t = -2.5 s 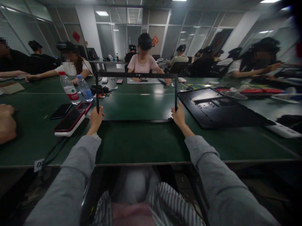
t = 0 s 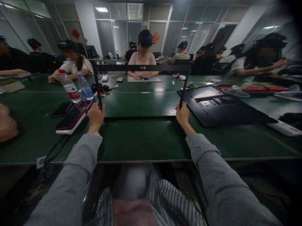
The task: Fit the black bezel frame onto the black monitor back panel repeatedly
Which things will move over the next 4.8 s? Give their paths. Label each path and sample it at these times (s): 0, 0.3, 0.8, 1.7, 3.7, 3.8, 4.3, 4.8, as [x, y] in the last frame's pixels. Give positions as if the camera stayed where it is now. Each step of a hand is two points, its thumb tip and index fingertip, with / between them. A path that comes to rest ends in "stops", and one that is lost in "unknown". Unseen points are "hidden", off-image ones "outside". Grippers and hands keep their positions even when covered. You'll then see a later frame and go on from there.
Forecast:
black bezel frame: [142, 93] [139, 100] [139, 110] [141, 109] [139, 83] [143, 88] [140, 100] [135, 104]
black monitor back panel: [217, 105] [217, 105] [217, 105] [217, 105] [144, 104] [136, 105] stops
left hand: [103, 106]/[100, 103] [104, 108]/[104, 106] [106, 113]/[106, 114] [123, 124]/[119, 120] [115, 110]/[110, 109] [116, 111]/[110, 110] [116, 117]/[110, 114] [112, 122]/[106, 119]
right hand: [178, 105]/[178, 102] [176, 107]/[176, 104] [172, 112]/[173, 109] [174, 112]/[176, 110] [173, 110]/[173, 104] [172, 108]/[172, 104] [175, 105]/[175, 100] [170, 109]/[171, 102]

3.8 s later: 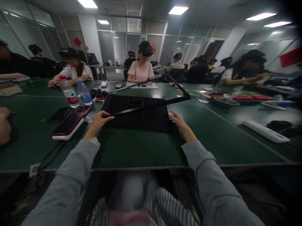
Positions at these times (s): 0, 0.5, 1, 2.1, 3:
black bezel frame: [141, 95] [138, 106] [133, 110] [132, 112] [132, 113]
left hand: [114, 117]/[108, 116] [114, 122]/[108, 119] [109, 127]/[104, 125] [98, 116]/[97, 116] [99, 114]/[96, 116]

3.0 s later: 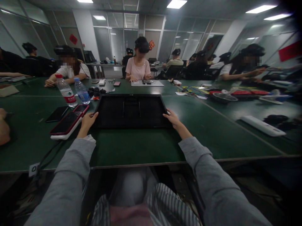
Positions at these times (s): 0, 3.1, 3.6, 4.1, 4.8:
black bezel frame: [131, 110] [139, 101] [134, 113] stops
black monitor back panel: [131, 111] [210, 110] stops
left hand: [97, 113]/[95, 115] [101, 108]/[99, 107] [101, 117]/[102, 116] [103, 117]/[102, 116] [116, 127]/[113, 124]
right hand: [163, 114]/[163, 107] [174, 105]/[181, 99] [167, 116]/[165, 112] unknown

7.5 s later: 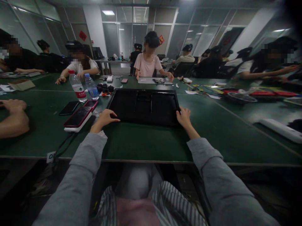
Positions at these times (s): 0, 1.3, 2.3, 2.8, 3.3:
left hand: [119, 120]/[115, 117] [110, 109]/[109, 108] unknown

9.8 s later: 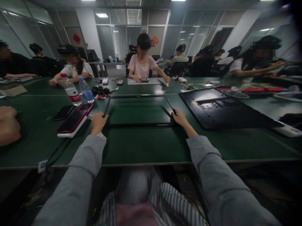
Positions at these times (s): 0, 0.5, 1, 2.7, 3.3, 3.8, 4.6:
black bezel frame: [139, 110] [139, 112] [140, 111] [127, 72] [140, 92] [141, 104] [140, 105]
black monitor back panel: [219, 109] [219, 109] [219, 109] [182, 101] [141, 106] stops
left hand: [109, 116]/[106, 117] [109, 116]/[108, 118] [118, 118]/[113, 111] [110, 106]/[107, 109] [117, 114]/[112, 112] [120, 119]/[117, 117] [111, 112]/[109, 109]
right hand: [173, 114]/[171, 109] [171, 114]/[170, 110] [173, 115]/[172, 109] [186, 110]/[200, 104] [187, 97]/[178, 100] [174, 110]/[174, 106] [173, 111]/[173, 107]

